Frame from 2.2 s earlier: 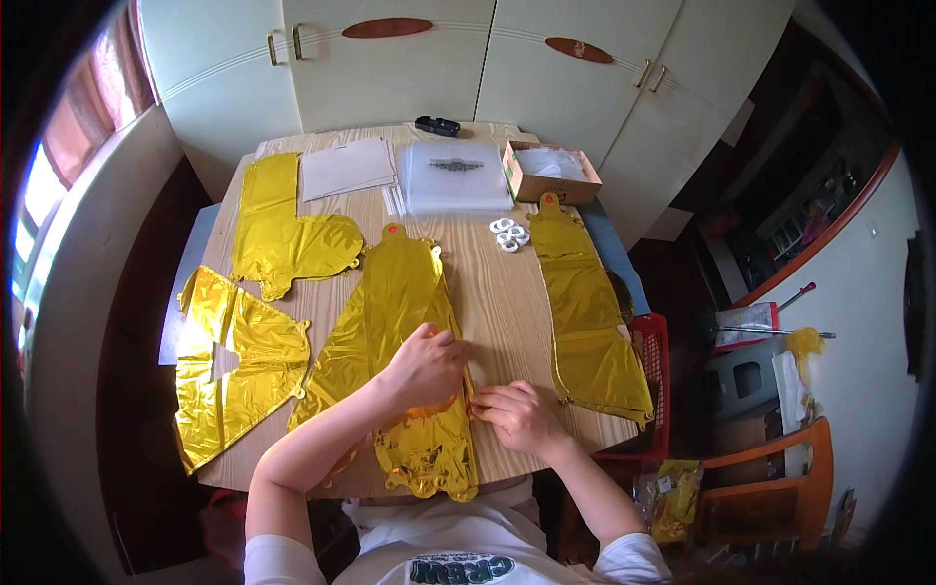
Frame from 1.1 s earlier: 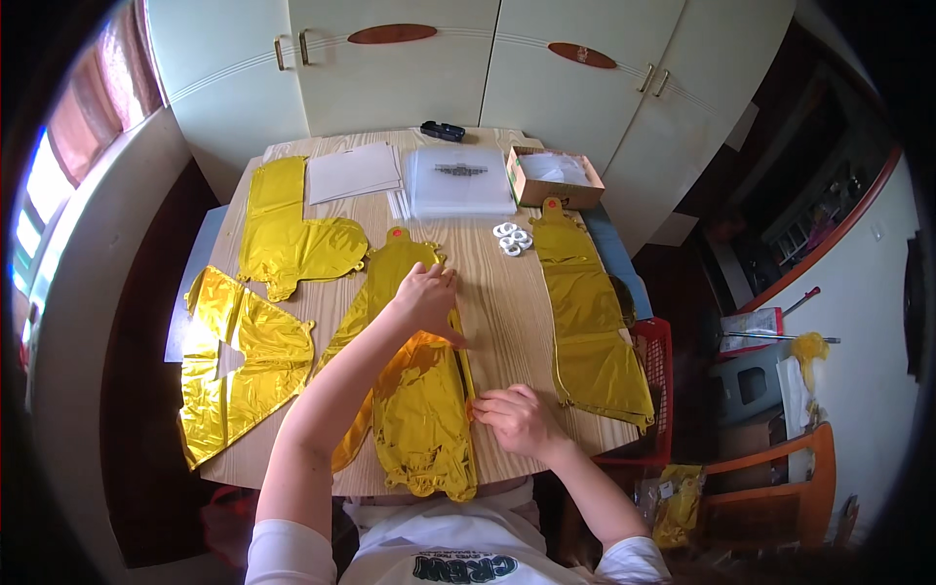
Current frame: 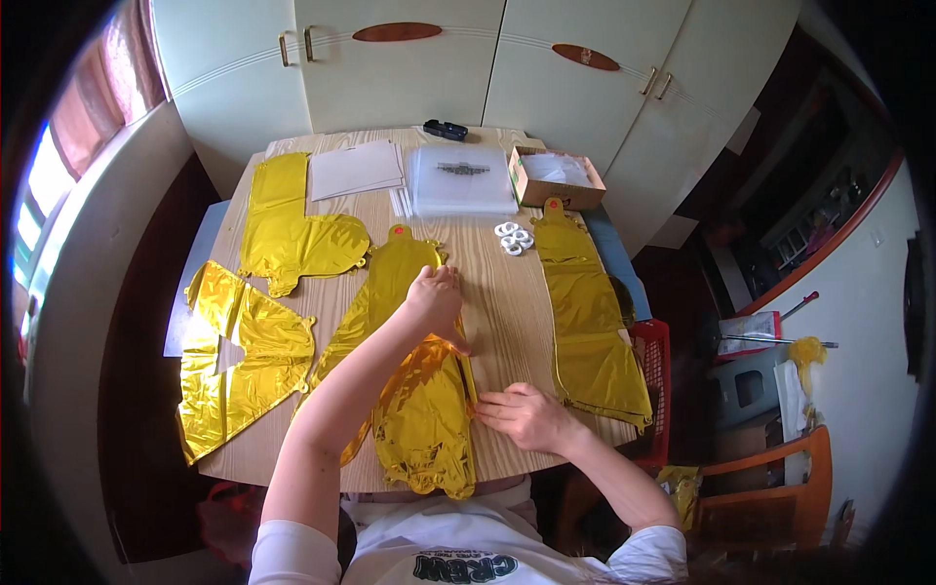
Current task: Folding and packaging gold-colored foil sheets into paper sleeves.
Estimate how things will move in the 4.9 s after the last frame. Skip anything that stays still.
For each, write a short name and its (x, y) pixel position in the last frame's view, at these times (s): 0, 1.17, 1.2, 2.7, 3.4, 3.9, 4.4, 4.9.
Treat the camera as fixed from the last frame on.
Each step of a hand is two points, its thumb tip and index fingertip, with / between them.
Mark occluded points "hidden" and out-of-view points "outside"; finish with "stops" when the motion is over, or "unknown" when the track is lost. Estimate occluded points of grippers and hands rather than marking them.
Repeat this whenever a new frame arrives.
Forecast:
left hand: (461, 359)/(448, 282) (383, 409)/(372, 343) (384, 409)/(373, 343) (383, 395)/(366, 345) (336, 442)/(309, 436) (355, 429)/(335, 415) (347, 446)/(320, 415) (363, 462)/(302, 425)
right hand: (497, 421)/(483, 415) (456, 348)/(465, 313) (456, 348)/(466, 312) (453, 351)/(458, 313) (421, 399)/(403, 387) (413, 390)/(402, 374) (411, 415)/(402, 401) (405, 398)/(393, 373)

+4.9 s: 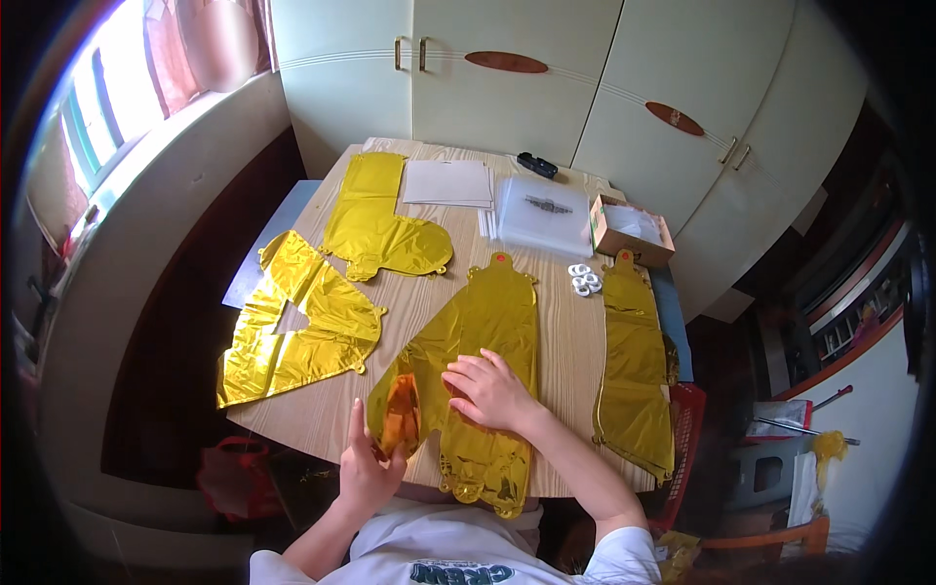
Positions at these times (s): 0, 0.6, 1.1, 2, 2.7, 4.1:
gold foil balloon sheet: (477, 373) (491, 374) stops
left hand: (398, 450)/(354, 401) (479, 468)/(488, 425) (464, 388)/(466, 348) (464, 381)/(472, 330) (464, 376)/(470, 326) (464, 376)/(469, 320)
right hand: (453, 402)/(449, 377) (479, 372)/(480, 354) (504, 396)/(504, 387) (508, 404)/(504, 404) (455, 443)/(447, 417) (489, 433)/(475, 413)

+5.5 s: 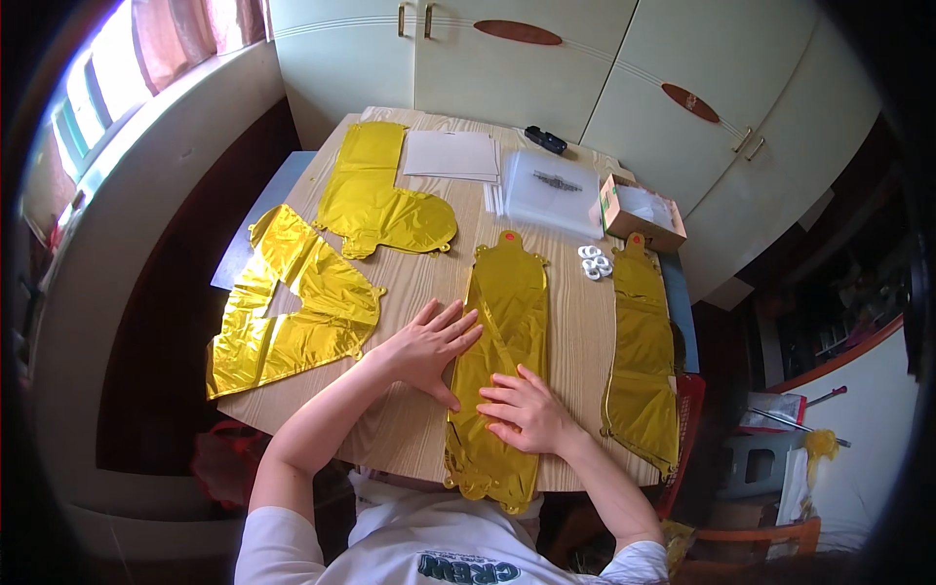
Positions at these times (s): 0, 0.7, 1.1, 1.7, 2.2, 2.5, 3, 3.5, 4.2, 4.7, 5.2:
left hand: (453, 409)/(478, 325) (455, 406)/(477, 321) (465, 374)/(469, 298) (477, 336)/(470, 271) (480, 305)/(468, 253) (473, 273)/(472, 234) (457, 301)/(464, 286) (440, 381)/(449, 367) (453, 297)/(460, 283) (469, 340)/(472, 305) (462, 376)/(466, 310)
right hand: (492, 426)/(483, 408) (468, 440)/(448, 420) stops

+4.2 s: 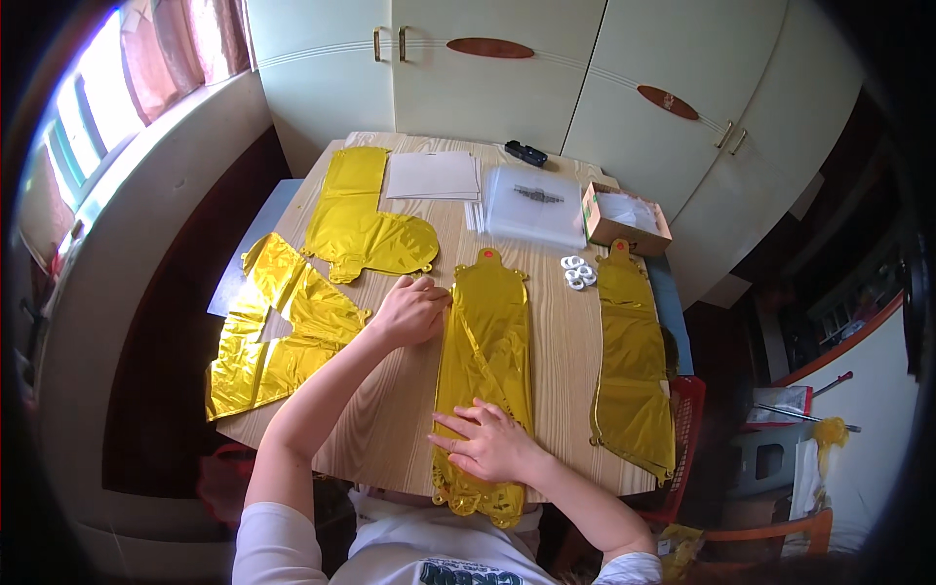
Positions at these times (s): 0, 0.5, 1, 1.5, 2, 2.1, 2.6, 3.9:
gold foil balloon sheet: (484, 374) (486, 374) (485, 375) (494, 374) (514, 365) (510, 366) (512, 367) (490, 375)
left hand: (438, 315)/(445, 301) (455, 356)/(457, 322) (450, 392)/(451, 327) (468, 351)/(456, 292) (482, 350)/(467, 291) stops
right hand: (452, 458)/(432, 438) (454, 457)/(434, 436) (452, 457)/(432, 436) (463, 457)/(436, 433) (500, 414)/(493, 382) (515, 373)/(516, 342) (534, 284)/(532, 265) (514, 285)/(506, 272)

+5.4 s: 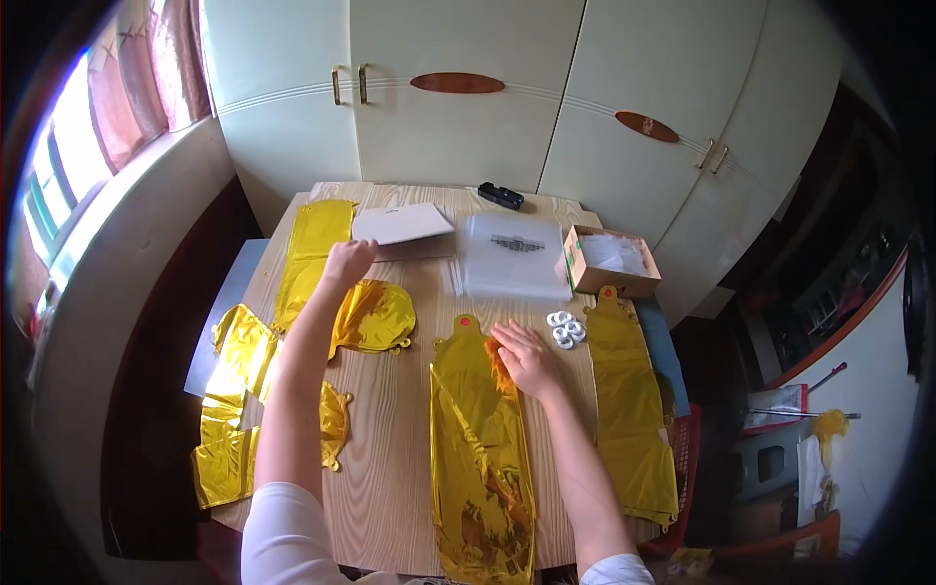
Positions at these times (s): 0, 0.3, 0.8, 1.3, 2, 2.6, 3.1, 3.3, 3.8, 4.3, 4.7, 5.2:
cardboard backing card: (402, 224) (434, 262) (490, 423) (483, 428) stops
left hand: (367, 251)/(365, 251) (388, 274)/(388, 273) (430, 470)/(437, 461) (457, 462)/(476, 435) (455, 469)/(475, 440) (460, 476)/(481, 457) (461, 476)/(481, 460) unknown
right hand: (501, 347)/(493, 328) (521, 336)/(518, 316) (540, 421)/(542, 393) (531, 436)/(525, 415) (534, 495)/(531, 479) (535, 471)/(523, 457) (528, 470)/(519, 458) stops

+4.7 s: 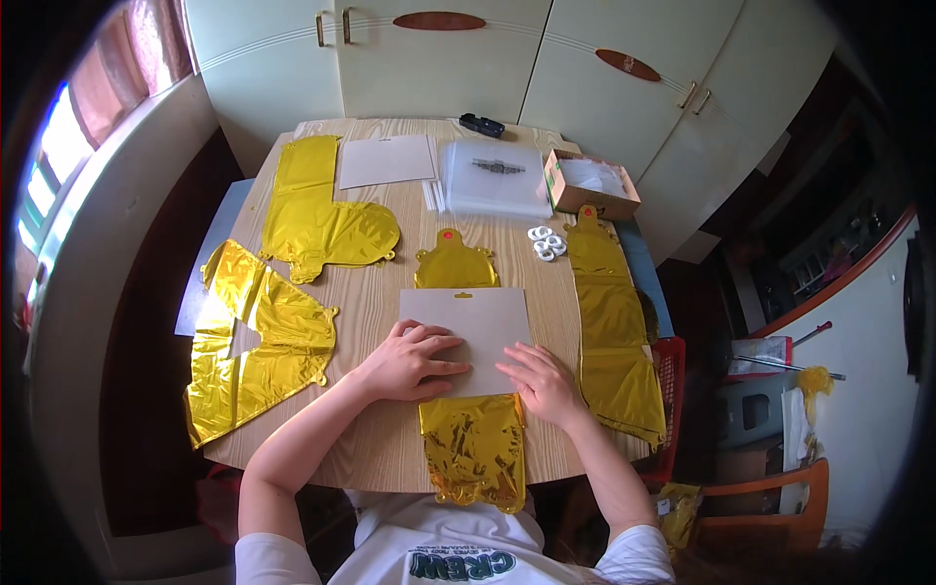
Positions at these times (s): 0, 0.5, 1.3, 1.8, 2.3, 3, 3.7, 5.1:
gold foil balloon sheet: (465, 360) (465, 360) (465, 360) (465, 360) (463, 366) (464, 338) (459, 347) (449, 387)
cardboard backing card: (464, 341) (465, 342) (464, 341) (466, 341) (466, 341) (465, 340) (462, 348) (449, 390)
left hand: (446, 386)/(466, 369) (444, 378)/(467, 368) (444, 377)/(467, 367) (444, 377)/(465, 368) (444, 378)/(466, 368) (426, 376)/(450, 355) (420, 384)/(446, 367) (478, 511)/(471, 451)
right hand: (517, 377)/(500, 365) (516, 376)/(500, 364) (516, 377)/(500, 365) (523, 471)/(498, 427) (519, 460)/(507, 447) (499, 353)/(516, 310) (484, 405)/(514, 342) (482, 455)/(499, 390)

